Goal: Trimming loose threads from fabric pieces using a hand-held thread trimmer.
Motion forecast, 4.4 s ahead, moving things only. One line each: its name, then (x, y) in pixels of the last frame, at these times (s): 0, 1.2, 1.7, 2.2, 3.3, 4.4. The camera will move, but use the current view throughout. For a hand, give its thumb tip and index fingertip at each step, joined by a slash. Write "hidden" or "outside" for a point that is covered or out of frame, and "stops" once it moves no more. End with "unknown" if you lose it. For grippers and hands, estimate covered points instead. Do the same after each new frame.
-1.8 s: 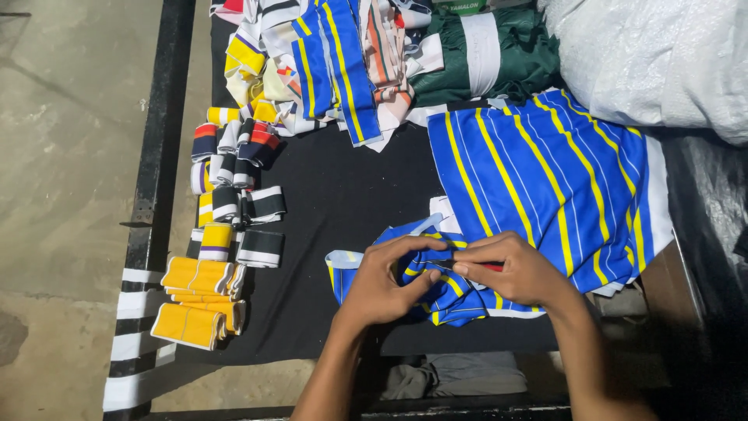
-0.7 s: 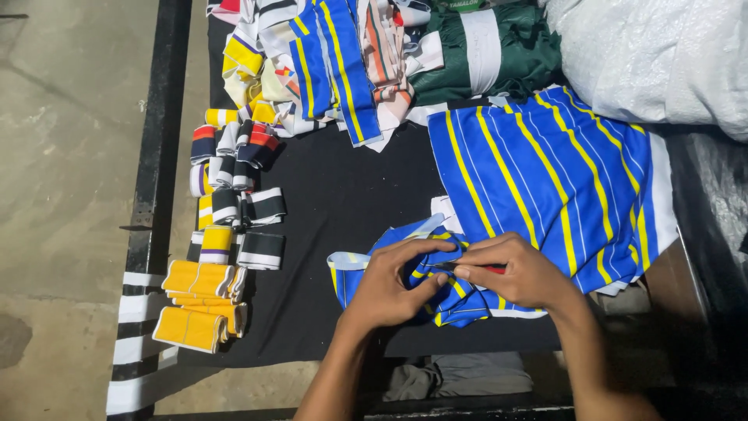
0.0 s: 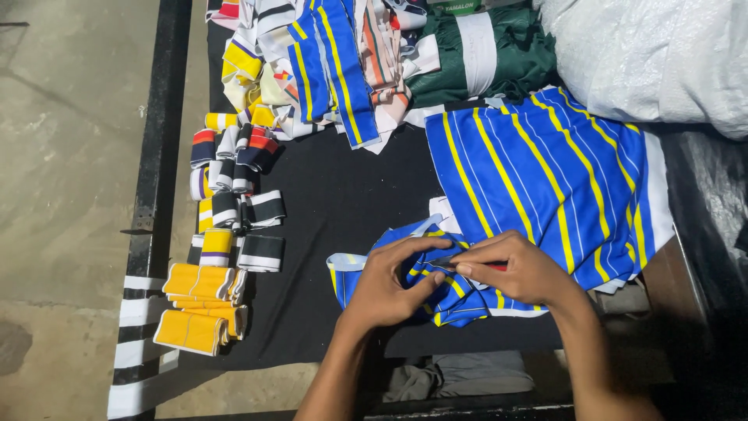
red-handled thread snips: (470, 265) (479, 234) (487, 237) (486, 229) (468, 265) (465, 266)
left hand: (440, 279)/(450, 244) (427, 264)/(438, 255) (422, 252)/(419, 249) (419, 258)/(441, 249) (438, 268)/(440, 250) (428, 273)/(443, 251)
right hand: (458, 265)/(439, 266) (468, 250)/(445, 235) (458, 253)/(447, 233) (459, 233)/(451, 221) (455, 271)/(445, 258) (454, 267)/(433, 264)

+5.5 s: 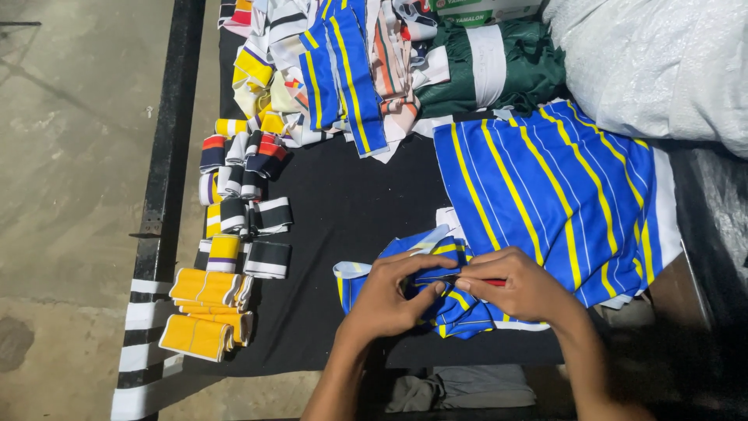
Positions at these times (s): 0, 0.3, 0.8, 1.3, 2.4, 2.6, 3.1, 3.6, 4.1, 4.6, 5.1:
red-handled thread snips: (472, 280) (473, 280) (471, 282) (475, 280) (501, 253) (491, 267) (493, 259) (494, 251) (493, 258) (485, 257) (492, 251)
left hand: (440, 285)/(455, 263) (440, 287)/(454, 265) (442, 287)/(458, 265) (440, 287)/(456, 262) (441, 277)/(441, 241) (455, 282)/(455, 243) (418, 257)/(416, 270) (410, 261)/(443, 259) (433, 273)/(444, 279) (436, 273)/(439, 266) (439, 270)/(442, 261)
right hand: (462, 281)/(439, 279) (461, 279)/(437, 277) (462, 282)/(440, 279) (464, 282)/(442, 275) (486, 260)/(468, 243) (452, 284)/(444, 249) (472, 270)/(461, 255) (473, 259)/(464, 242) (465, 258)/(462, 255) (463, 259)/(457, 249) (469, 251)/(459, 234)

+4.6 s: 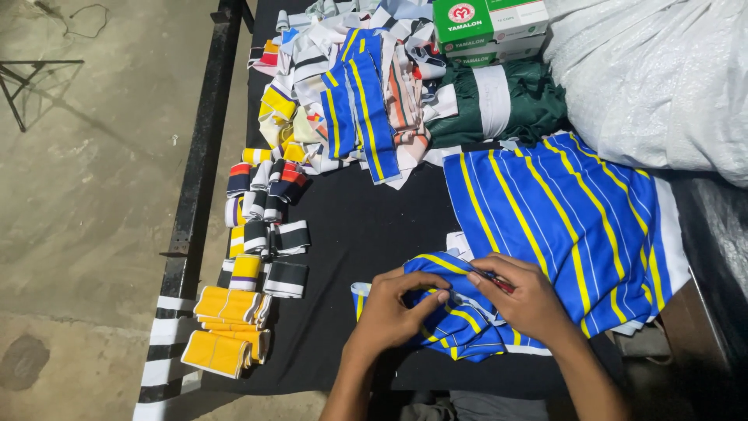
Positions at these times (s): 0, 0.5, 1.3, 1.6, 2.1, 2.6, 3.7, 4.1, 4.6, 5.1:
red-handled thread snips: (493, 280) (500, 273) (487, 299) (487, 296) (484, 294) (487, 294) (483, 293) stops
left hand: (447, 294)/(449, 287) (449, 291)/(452, 282) (441, 282)/(442, 274) (442, 283)/(441, 277) (440, 281)/(443, 274) (446, 289)/(447, 273) (449, 289)/(450, 268) stops
right hand: (472, 282)/(466, 272) (478, 274)/(468, 257) (470, 304)/(455, 289) (471, 303)/(456, 289) (472, 302)/(458, 287) (473, 300)/(460, 284) (468, 298)/(460, 280) stops

